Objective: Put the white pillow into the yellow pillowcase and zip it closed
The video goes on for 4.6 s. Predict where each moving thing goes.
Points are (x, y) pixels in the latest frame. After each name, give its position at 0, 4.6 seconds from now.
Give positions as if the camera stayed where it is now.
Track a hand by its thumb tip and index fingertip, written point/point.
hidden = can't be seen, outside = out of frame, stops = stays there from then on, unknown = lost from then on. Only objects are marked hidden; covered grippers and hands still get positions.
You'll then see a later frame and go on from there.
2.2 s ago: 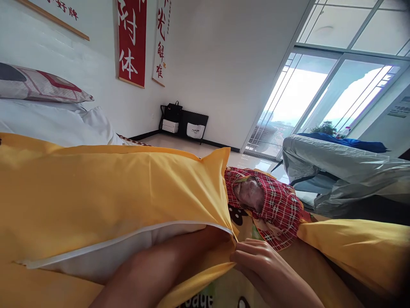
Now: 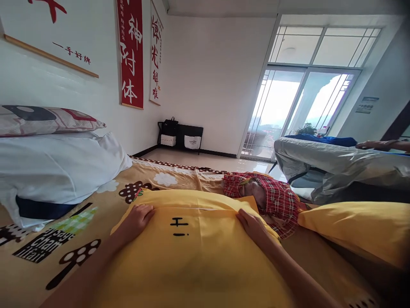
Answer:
yellow pillowcase with "Hi" print: (192, 248) (178, 246)
left hand: (154, 208)/(148, 217) (148, 246)/(166, 232)

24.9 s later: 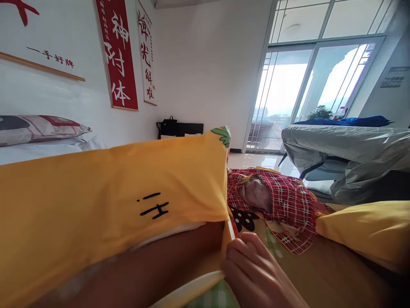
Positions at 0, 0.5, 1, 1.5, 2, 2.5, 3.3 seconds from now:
yellow pillowcase with "Hi" print: (115, 210) (107, 214) (132, 220) (139, 256) (156, 272) (154, 266) (156, 274)
white pillow: (90, 275) (81, 275) (154, 225) hidden hidden hidden hidden
right hand: (232, 262)/(230, 288) (226, 265)/(227, 291) (214, 230)/(217, 235) (222, 217)/(229, 233) (221, 228)/(224, 224) (222, 223)/(226, 226) (207, 224)/(201, 216)

